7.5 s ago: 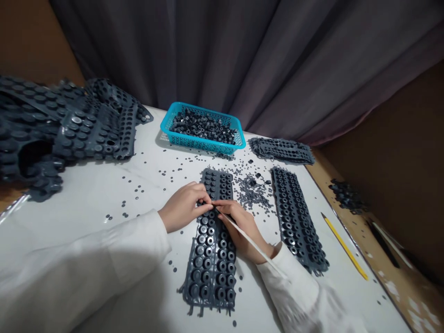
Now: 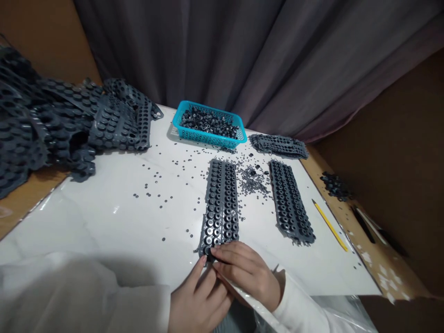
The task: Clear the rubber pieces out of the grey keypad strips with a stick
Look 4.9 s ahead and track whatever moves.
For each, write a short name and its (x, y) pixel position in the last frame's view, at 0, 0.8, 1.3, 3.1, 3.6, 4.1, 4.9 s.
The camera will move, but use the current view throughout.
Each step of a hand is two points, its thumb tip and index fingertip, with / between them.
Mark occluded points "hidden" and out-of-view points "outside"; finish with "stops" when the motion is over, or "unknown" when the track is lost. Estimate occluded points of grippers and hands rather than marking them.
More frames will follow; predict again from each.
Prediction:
flat white stick: (253, 303) (264, 288) (257, 301) (260, 264) (257, 251) (258, 233) (258, 223)
right hand: (221, 271)/(212, 267) (226, 257)/(220, 251) (220, 254)/(212, 252) (231, 227)/(222, 217) (221, 228)/(215, 226) (226, 211)/(220, 209) (227, 205)/(222, 204)

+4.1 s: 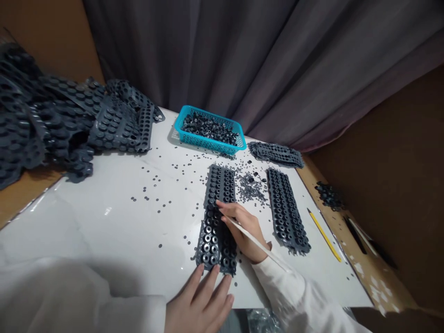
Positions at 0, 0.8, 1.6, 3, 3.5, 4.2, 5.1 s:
flat white stick: (257, 242) (256, 232) (253, 219) (247, 218) (252, 202) (247, 199) (245, 200)
right hand: (225, 218)/(219, 216) (226, 212)/(221, 210) (223, 208)/(219, 206) (220, 204)/(216, 203) (224, 193)/(220, 191) (226, 188)/(221, 185) (225, 183)/(220, 182)

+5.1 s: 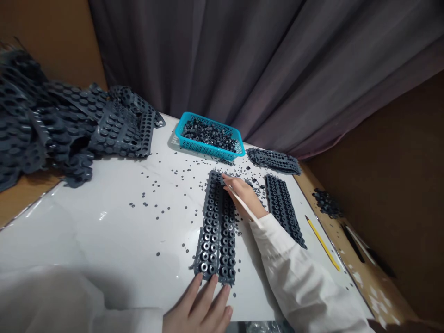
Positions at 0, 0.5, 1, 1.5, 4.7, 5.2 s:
flat white stick: (245, 206) (243, 212) (243, 202) (242, 198) (238, 183) (236, 190)
right hand: (225, 189)/(220, 188) (219, 200)/(214, 198) (222, 191)/(218, 189) (224, 182)/(220, 181) (221, 177)/(218, 175) (219, 174)/(216, 172)

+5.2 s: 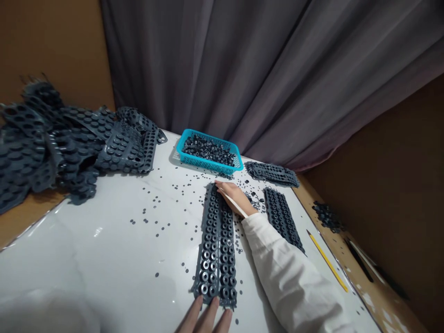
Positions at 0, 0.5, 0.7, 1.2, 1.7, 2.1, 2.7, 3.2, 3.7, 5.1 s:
grey rubber keypad strip: hidden hidden (219, 215) (220, 231) stops
flat white stick: (235, 204) (256, 206) (251, 204) (245, 195) (252, 197) (250, 199) (248, 200) (241, 207) (238, 219) (267, 203)
right hand: (219, 189)/(215, 186) (237, 191)/(235, 188) (233, 189)/(231, 188) (227, 184)/(223, 183) (233, 187)/(230, 186) (232, 188)/(229, 187) (230, 189)/(227, 187) (226, 193)/(222, 189) (223, 195)/(217, 191) (248, 184)/(245, 185)

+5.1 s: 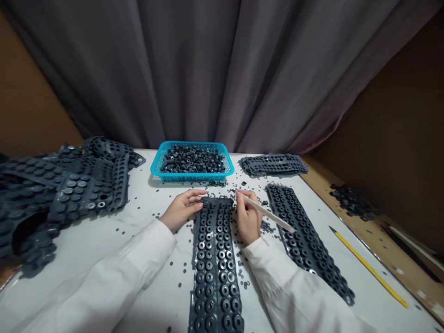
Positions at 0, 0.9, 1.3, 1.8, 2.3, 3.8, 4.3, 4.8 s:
grey rubber keypad strip: (214, 263) (214, 264) (229, 224) (277, 216) (253, 183) (227, 204) (282, 205) (328, 251)
flat white stick: (267, 213) (246, 221) (275, 254) (324, 264) (317, 220) hidden (390, 265) (405, 323)
left hand: (205, 205)/(205, 194) (203, 202)/(202, 190) (217, 166)/(210, 140) (250, 140)/(243, 137) (203, 160)/(201, 156) (177, 200)/(175, 197) (232, 171)/(230, 169) unknown
right hand: (239, 194)/(237, 195) (230, 199)/(232, 208) (234, 279)/(219, 242) (304, 254)/(326, 252) (312, 205)/(321, 203) unknown

